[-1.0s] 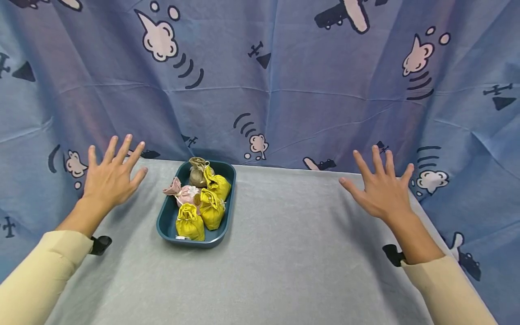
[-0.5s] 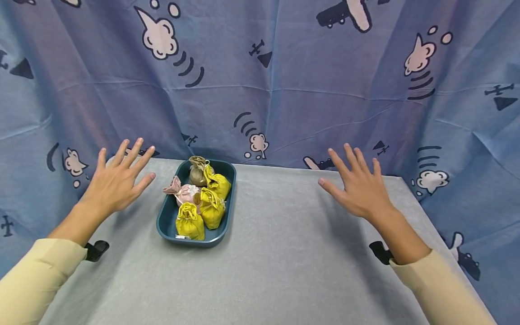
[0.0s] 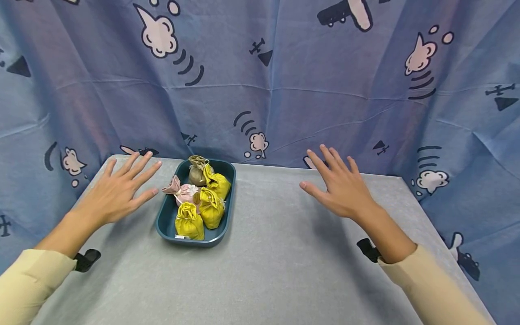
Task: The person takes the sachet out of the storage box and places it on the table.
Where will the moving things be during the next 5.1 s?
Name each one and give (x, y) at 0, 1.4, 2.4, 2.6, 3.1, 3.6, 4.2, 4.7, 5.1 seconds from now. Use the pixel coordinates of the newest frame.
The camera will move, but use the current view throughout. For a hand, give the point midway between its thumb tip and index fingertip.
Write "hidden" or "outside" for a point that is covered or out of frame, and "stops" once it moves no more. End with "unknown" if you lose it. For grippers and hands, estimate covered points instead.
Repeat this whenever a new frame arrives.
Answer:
left hand: (169, 177) (174, 217) stops
right hand: (313, 168) (248, 185) (215, 198) (208, 202) (196, 208) (192, 209) (192, 211) (193, 207) (198, 196)

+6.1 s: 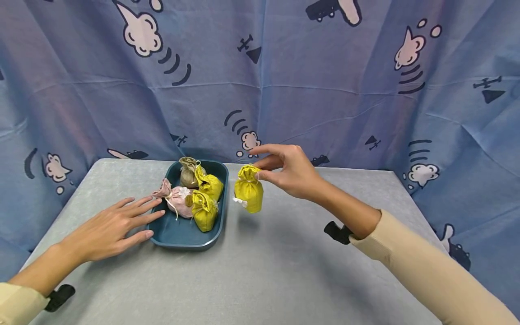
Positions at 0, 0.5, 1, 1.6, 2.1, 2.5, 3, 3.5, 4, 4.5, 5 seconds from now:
yellow drawstring sachet: (249, 190) (284, 192) (295, 195) stops
right hand: (261, 166) (298, 171) (311, 176) (311, 179) (296, 171) (265, 169) (236, 176) (216, 186) (208, 199) (207, 198) (211, 197)

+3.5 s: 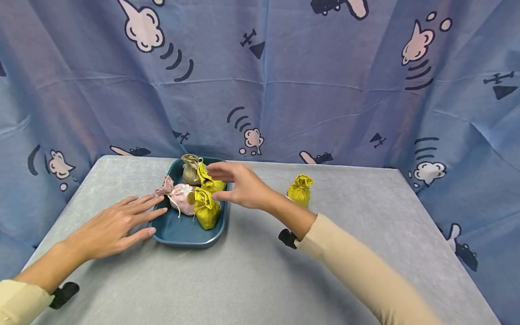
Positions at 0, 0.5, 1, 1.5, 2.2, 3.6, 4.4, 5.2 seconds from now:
yellow drawstring sachet: (206, 209) (206, 209) (206, 209) (207, 210) (209, 210) (238, 195) (274, 198) (278, 200)
right hand: (218, 184) (210, 197) (209, 196) (214, 195) (216, 192) (245, 170) (280, 175) (285, 176)

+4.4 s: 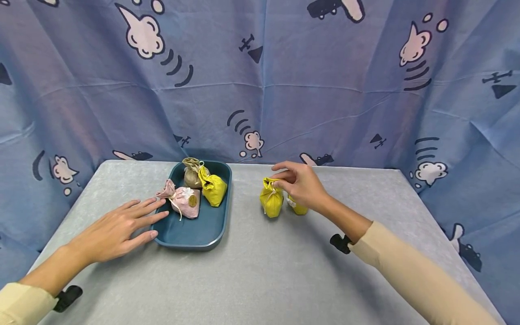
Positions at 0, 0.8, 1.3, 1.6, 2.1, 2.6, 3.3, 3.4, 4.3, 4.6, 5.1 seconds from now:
right hand: (280, 177) (285, 178) (273, 171) (258, 169) (233, 172) (215, 176) (207, 178) (206, 179) (194, 180) (189, 181) (180, 180)

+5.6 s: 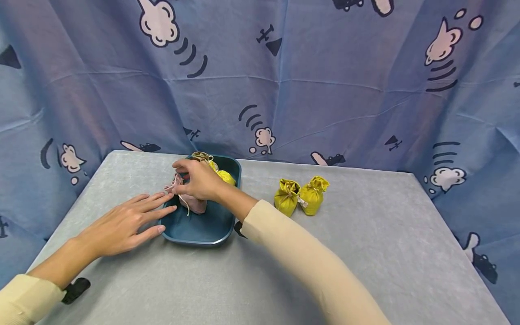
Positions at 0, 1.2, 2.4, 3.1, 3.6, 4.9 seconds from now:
pink drawstring sachet: (193, 200) (193, 199) (199, 191) (242, 184) (263, 189) (262, 200)
right hand: (182, 178) (182, 180) (199, 167) (247, 156) (270, 161) (272, 179)

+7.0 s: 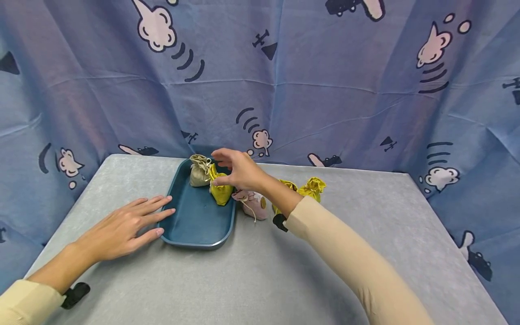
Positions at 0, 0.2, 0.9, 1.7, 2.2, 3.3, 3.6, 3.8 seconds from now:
yellow drawstring sachet: (221, 188) (221, 188) (221, 188) (218, 188) (218, 188) (220, 182) (222, 177) (227, 171)
right hand: (221, 169) (220, 170) (215, 170) (217, 168) (219, 169) (228, 160) (231, 153) (237, 147)

